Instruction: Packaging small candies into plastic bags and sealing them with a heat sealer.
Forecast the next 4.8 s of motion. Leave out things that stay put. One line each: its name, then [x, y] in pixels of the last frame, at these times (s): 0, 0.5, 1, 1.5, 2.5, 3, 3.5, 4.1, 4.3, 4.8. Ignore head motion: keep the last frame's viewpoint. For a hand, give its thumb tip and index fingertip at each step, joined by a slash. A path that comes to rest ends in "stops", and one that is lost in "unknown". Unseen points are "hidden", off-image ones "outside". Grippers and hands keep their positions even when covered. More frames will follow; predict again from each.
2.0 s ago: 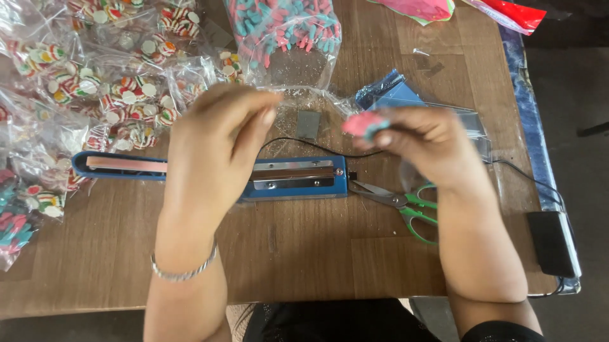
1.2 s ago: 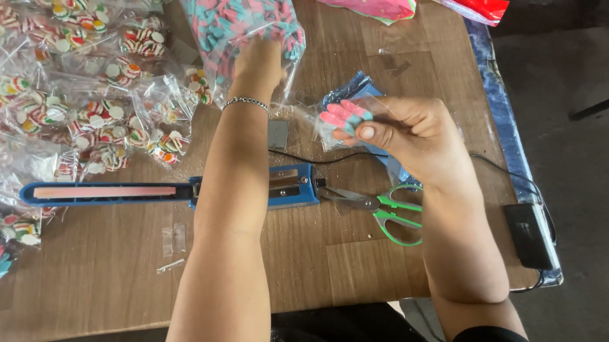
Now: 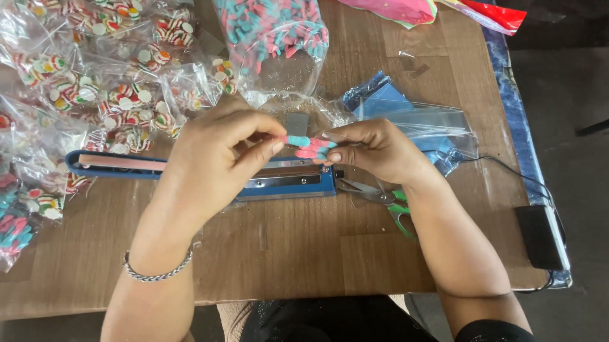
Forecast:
small clear plastic bag: [344, 169] [338, 172] [342, 172] [337, 174] [335, 171] [340, 169] [335, 171] [342, 173] [348, 179] [319, 150]
bunch of pink and blue gummy candies: [316, 150] [304, 156] [310, 156] [304, 159] [305, 152] [316, 143] [314, 154] [324, 152] [328, 159] [317, 162]
single pink and blue gummy candy: [294, 141] [305, 146] [318, 145] [312, 150] [322, 143] [321, 137] [319, 137] hidden hidden hidden
left hand: [280, 140]/[281, 140] [288, 147]/[293, 146] [306, 143]/[305, 143] [294, 147]/[297, 140] [289, 137]/[285, 118] [300, 144]/[304, 134] [296, 144]/[298, 139] [322, 129]/[319, 128] [325, 126]/[318, 132] [305, 115]/[295, 121]
right hand: [329, 157]/[313, 147] [319, 165]/[308, 159] [319, 163]/[308, 160] [315, 167]/[306, 165] [317, 160]/[305, 150] [314, 151]/[303, 150] [315, 151]/[301, 149] [331, 141]/[313, 141] [335, 136]/[324, 149] [320, 174]/[305, 152]

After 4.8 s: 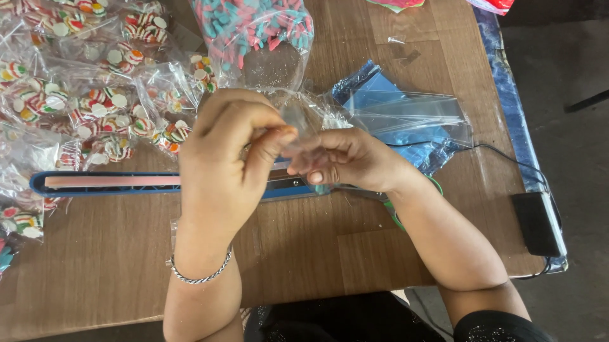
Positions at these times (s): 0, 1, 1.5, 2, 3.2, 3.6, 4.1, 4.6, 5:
small clear plastic bag: [306, 157] [229, 148] [224, 135] [221, 152] [247, 170] [260, 174] [267, 170] [270, 171] [242, 161]
bunch of pink and blue gummy candies: [306, 167] [285, 174] [290, 156] [291, 173] [274, 217] [282, 222] [289, 226] [293, 228] [269, 207]
left hand: [288, 123]/[277, 130] [148, 116]/[154, 121] [116, 120]/[128, 128] [102, 133]/[122, 138] [196, 118]/[193, 136] [220, 115]/[210, 129] [233, 113]/[221, 129] [237, 110]/[226, 127] [192, 108]/[195, 121]
right hand: [310, 179]/[292, 156] [292, 195]/[281, 168] [299, 181]/[295, 149] [303, 176]/[284, 159] [278, 221]/[267, 214] [279, 219]/[279, 216] [280, 211]/[282, 213] [283, 218]/[284, 210] [286, 213]/[253, 188]

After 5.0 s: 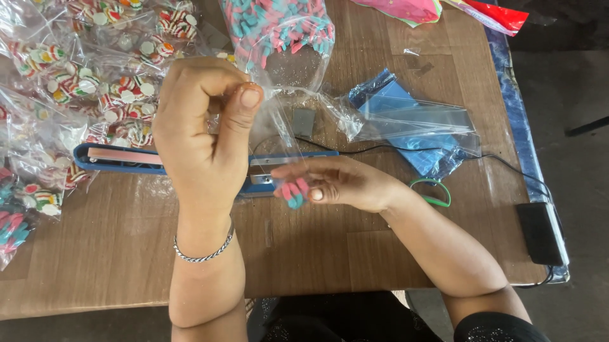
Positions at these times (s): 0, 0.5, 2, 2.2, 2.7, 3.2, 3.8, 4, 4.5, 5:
small clear plastic bag: [276, 143] [254, 136] [244, 143] [242, 144] [252, 137] [249, 141] [252, 144] [253, 140] [257, 137] [261, 145]
bunch of pink and blue gummy candies: [292, 192] [290, 180] [289, 173] [295, 167] [303, 169] [302, 173] [297, 186] [298, 181] [304, 176] [305, 193]
left hand: [248, 83]/[245, 98] [207, 75]/[208, 89] [178, 86]/[186, 98] [175, 85]/[184, 99] [169, 91]/[178, 102] [169, 86]/[180, 100] [187, 91]/[190, 103] [196, 90]/[199, 103] [194, 85]/[197, 102] [202, 90]/[203, 105]
right hand: [310, 197]/[276, 174] [298, 198]/[287, 174] [314, 172]/[299, 172] [316, 184]/[300, 162] [312, 185]/[317, 170] [316, 184]/[322, 172] [312, 193]/[315, 188] [312, 193]/[311, 177] [311, 191]/[299, 175] [311, 186]/[296, 194]

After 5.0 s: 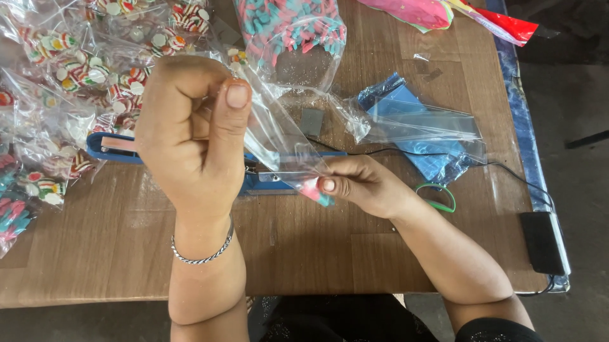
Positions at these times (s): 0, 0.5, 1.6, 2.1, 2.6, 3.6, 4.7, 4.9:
small clear plastic bag: [280, 141] [257, 129] [267, 140] [277, 151] [288, 151] [399, 69] [404, 65] [406, 71]
bunch of pink and blue gummy candies: [317, 192] [308, 183] [300, 197] [292, 205] [296, 195] [394, 118] [406, 121] [409, 123]
left hand: [233, 82]/[229, 97] [178, 73]/[184, 88] [212, 75]/[213, 94] [236, 86]/[233, 105] [254, 106]/[254, 117] [316, 52]/[307, 54] [294, 53]/[291, 54] [294, 55]/[292, 53]
right hand: [324, 185]/[307, 192] [317, 205]/[301, 174] [309, 204]/[300, 189] [311, 220]/[298, 189] [307, 220]/[290, 183] [390, 127]/[383, 110] [394, 128]/[389, 114] [397, 130]/[390, 117]

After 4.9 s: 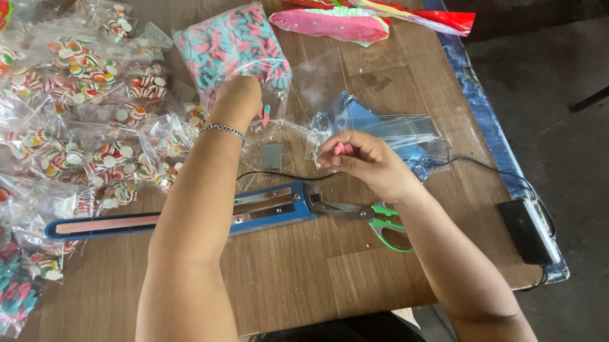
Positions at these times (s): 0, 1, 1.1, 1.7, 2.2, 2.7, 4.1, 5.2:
small clear plastic bag: [326, 105] [335, 97] [332, 97] [331, 99] [329, 104] [328, 106] [319, 110] [296, 138]
bunch of pink and blue gummy candies: [343, 150] [341, 154] [340, 155] [340, 155] [340, 157] [340, 158] [337, 159] [314, 194]
left hand: [249, 98]/[249, 96] [269, 124]/[256, 109] [262, 123]/[257, 111] [234, 100]/[239, 104] [235, 104]/[236, 106] [247, 103]/[253, 101] [250, 127]/[251, 121] [283, 183]/[303, 146]
right hand: [333, 159]/[325, 148] [340, 150]/[324, 144] [341, 146]/[324, 144] [341, 150]/[325, 145] [339, 154]/[325, 147] [338, 154]/[325, 148] [333, 156]/[323, 150] [314, 190]/[297, 187]

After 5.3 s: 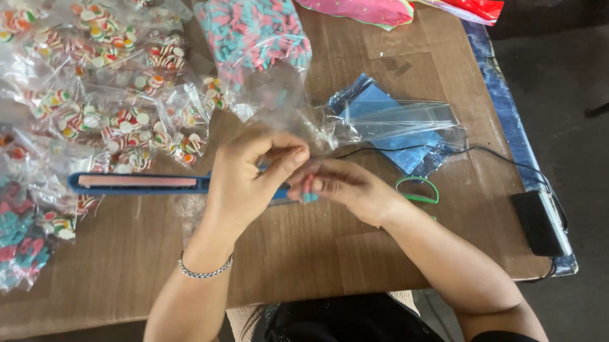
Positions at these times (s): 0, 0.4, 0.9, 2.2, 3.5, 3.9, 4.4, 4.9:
small clear plastic bag: [288, 131] [255, 181] [263, 187] [270, 168] [266, 169] [267, 169] [270, 182] [276, 200]
bunch of pink and blue gummy candies: [308, 189] [272, 231] [271, 237] [277, 209] [273, 209] [273, 209] [275, 210] [277, 213]
blue heat sealer with hinged arm: [209, 186] [209, 186] [209, 186] [209, 186] [209, 186] [214, 192] [245, 187] [265, 193]
left hand: [309, 160]/[308, 150] [263, 201]/[266, 187] [279, 232]/[279, 233] [281, 217]/[280, 226] [182, 238]/[180, 224] [70, 206]/[80, 178] [250, 185]/[244, 159] [301, 184]/[281, 178]
right hand: [316, 185]/[297, 179] [264, 217]/[263, 208] [259, 199]/[257, 193] [262, 153]/[261, 153] [258, 156]/[266, 166] [256, 155]/[264, 163] [261, 154]/[266, 166] [279, 156]/[263, 164]

